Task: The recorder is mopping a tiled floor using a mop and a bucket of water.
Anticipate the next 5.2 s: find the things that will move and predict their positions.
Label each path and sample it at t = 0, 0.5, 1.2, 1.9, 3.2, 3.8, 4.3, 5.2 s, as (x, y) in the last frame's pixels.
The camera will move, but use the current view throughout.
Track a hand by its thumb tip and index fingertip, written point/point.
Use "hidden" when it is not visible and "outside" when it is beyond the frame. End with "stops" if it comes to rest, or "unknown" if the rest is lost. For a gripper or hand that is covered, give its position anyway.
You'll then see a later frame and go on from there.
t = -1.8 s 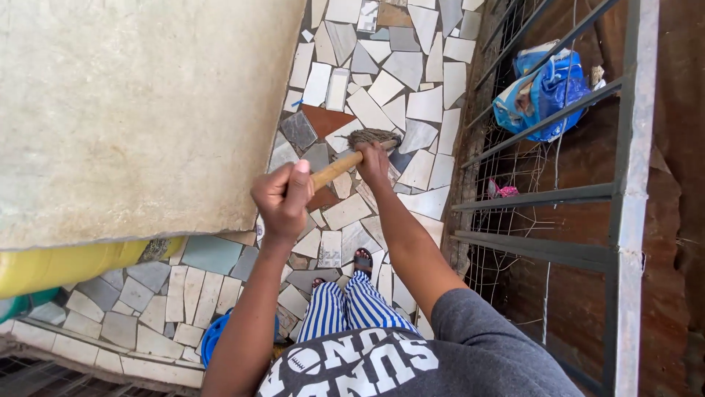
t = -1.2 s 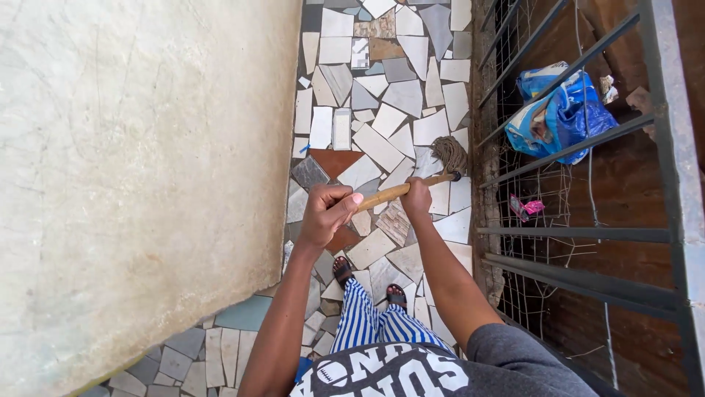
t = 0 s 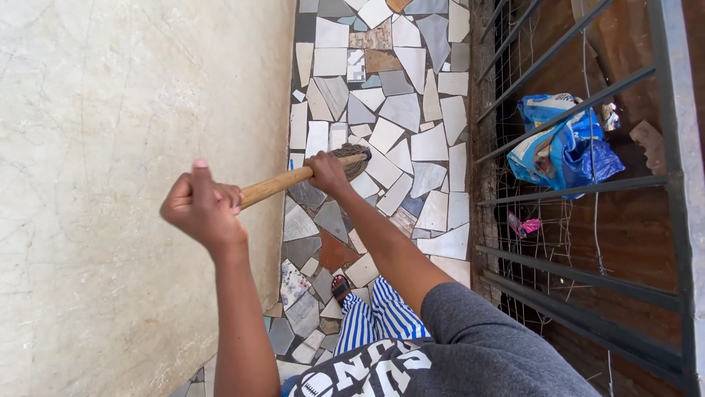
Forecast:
string mop with wooden handle: (308, 172) (455, 128) (427, 122) (325, 143) (427, 153) (485, 180) (469, 185) (444, 218)
left hand: (198, 160)/(213, 202) (481, 150)/(462, 172) (471, 129)/(435, 145) (291, 121)/(297, 145) (397, 157)/(390, 181) (461, 90)/(453, 122) (448, 95)/(428, 139) (384, 129)/(388, 160)
right hand: (310, 175)/(309, 170) (431, 141)/(437, 139) (384, 149)/(393, 143) (299, 160)/(304, 153) (410, 149)/(425, 147) (462, 178)/(463, 182) (442, 182)/(445, 183) (422, 222)/(427, 226)

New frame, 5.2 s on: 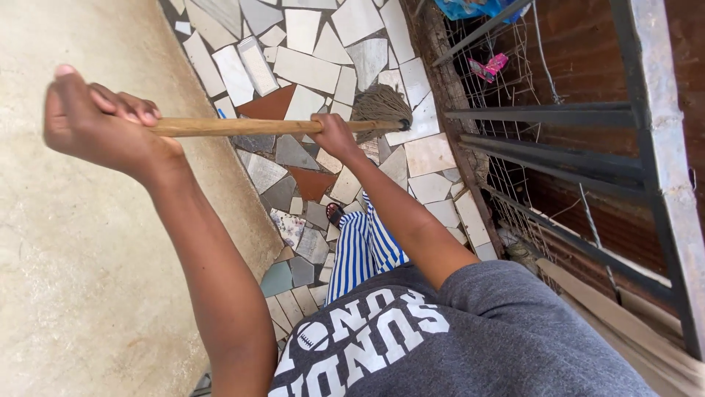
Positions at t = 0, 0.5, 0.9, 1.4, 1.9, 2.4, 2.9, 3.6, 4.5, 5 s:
string mop with wooden handle: (295, 127) (273, 198) (187, 224) (156, 236) (182, 287) (251, 232) (331, 240) (228, 321) (306, 269) (349, 308)
small blue clothes peg: (221, 114) (221, 114) (221, 114) (221, 114) (221, 114) (221, 114) (221, 114) (221, 114) (282, 196) (413, 372)
left hand: (62, 77)/(101, 116) (111, 208)/(110, 250) (68, 330)/(67, 354) (21, 356)/(67, 372) outside (43, 325)/(94, 339) (223, 318)/(219, 346) outside (162, 374)/outside outside
right hand: (307, 131)/(314, 133) (297, 169)/(303, 173) (198, 183)/(212, 186) (177, 214)/(169, 203) (213, 258)/(211, 252) (278, 196)/(282, 184) (344, 196)/(345, 195) (236, 280)/(235, 270) (319, 230)/(318, 224) (354, 253)/(353, 250)

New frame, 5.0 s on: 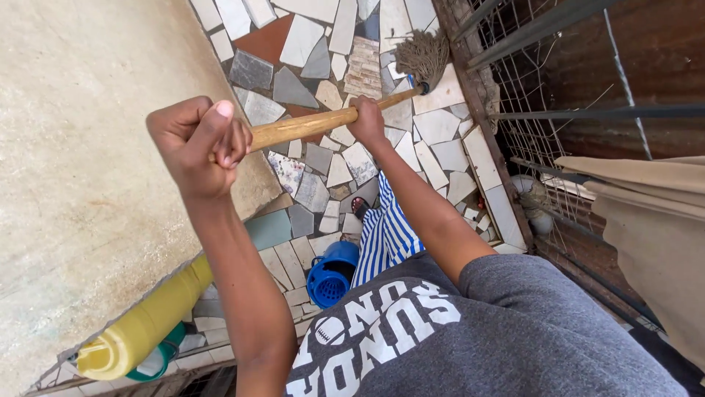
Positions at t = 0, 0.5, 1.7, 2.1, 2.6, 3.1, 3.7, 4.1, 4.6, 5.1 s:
string mop with wooden handle: (342, 117) (238, 187) (279, 119) (319, 186) (240, 209) (234, 234) (362, 191) (398, 229) (314, 277) (328, 297)
small blue clothes peg: (412, 82) (282, 93) (282, 93) (348, 173) (415, 152) stops
left hand: (223, 105)/(212, 152) (89, 252)/(119, 297) (166, 162)/(181, 196) (231, 260)/(225, 275) (183, 329)/(174, 333) (124, 297)/(156, 300) (231, 227)/(254, 245) (356, 306)/(349, 317) (319, 395)/outside outside
right hand: (352, 114)/(351, 110) (250, 179)/(247, 170) (286, 112)/(291, 98) (330, 152)/(338, 157) (251, 176)/(262, 174) (246, 206)/(247, 199) (371, 164)/(374, 163) (387, 196)/(387, 195) (291, 244)/(300, 237) (324, 258)/(323, 257)

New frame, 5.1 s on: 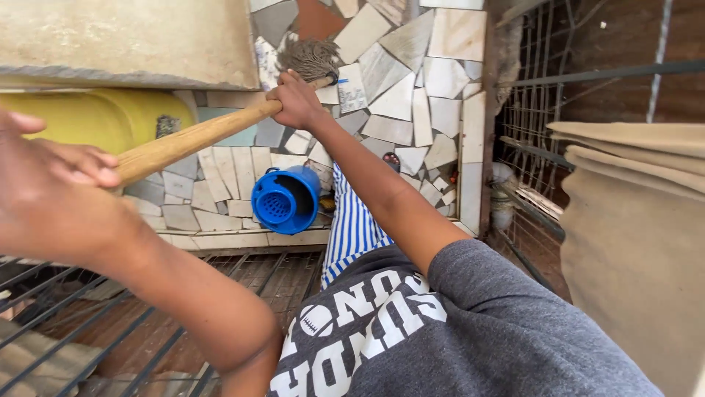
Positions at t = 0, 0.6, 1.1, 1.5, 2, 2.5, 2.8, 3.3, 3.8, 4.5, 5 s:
string mop with wooden handle: (257, 112) (374, 129) (237, 151) (199, 174) (340, 151) (351, 210) (259, 207) (186, 207) (277, 156) (436, 175) (310, 176)
left hand: (6, 106)/(66, 126) (264, 70)/(265, 112) (163, 252)/(151, 247) outside (147, 105)/(171, 134) (297, 273)/(290, 269) (131, 358)/(132, 342) outside/(9, 251) (36, 232)/(62, 241) (413, 192)/(379, 221) (160, 374)/(183, 333)
right hand: (274, 109)/(274, 109) (376, 121)/(378, 118) (246, 127)/(256, 123) (227, 162)/(226, 157) (361, 135)/(362, 133) (367, 175)/(370, 177) (284, 160)/(292, 162) (215, 187)/(217, 175) (306, 134)/(311, 134) (432, 132)/(431, 140) (297, 139)/(308, 141)

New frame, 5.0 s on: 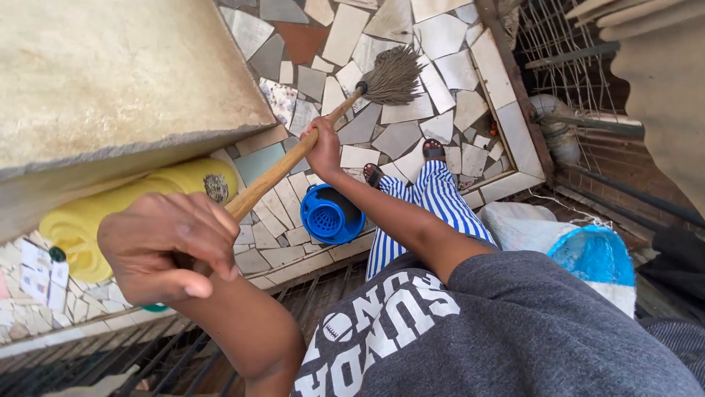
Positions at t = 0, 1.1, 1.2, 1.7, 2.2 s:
string mop with wooden handle: (311, 139) (319, 168) (340, 156) (307, 210) (220, 250)
left hand: (194, 291)/(212, 265) (113, 199)/(154, 214) (155, 164)/(191, 181) (115, 285)/(168, 290) (137, 357)/(169, 371)
right hand: (303, 131)/(312, 128) (343, 157)/(343, 155) (360, 149)/(359, 143) (331, 186)/(331, 180) (250, 233)/(240, 221)

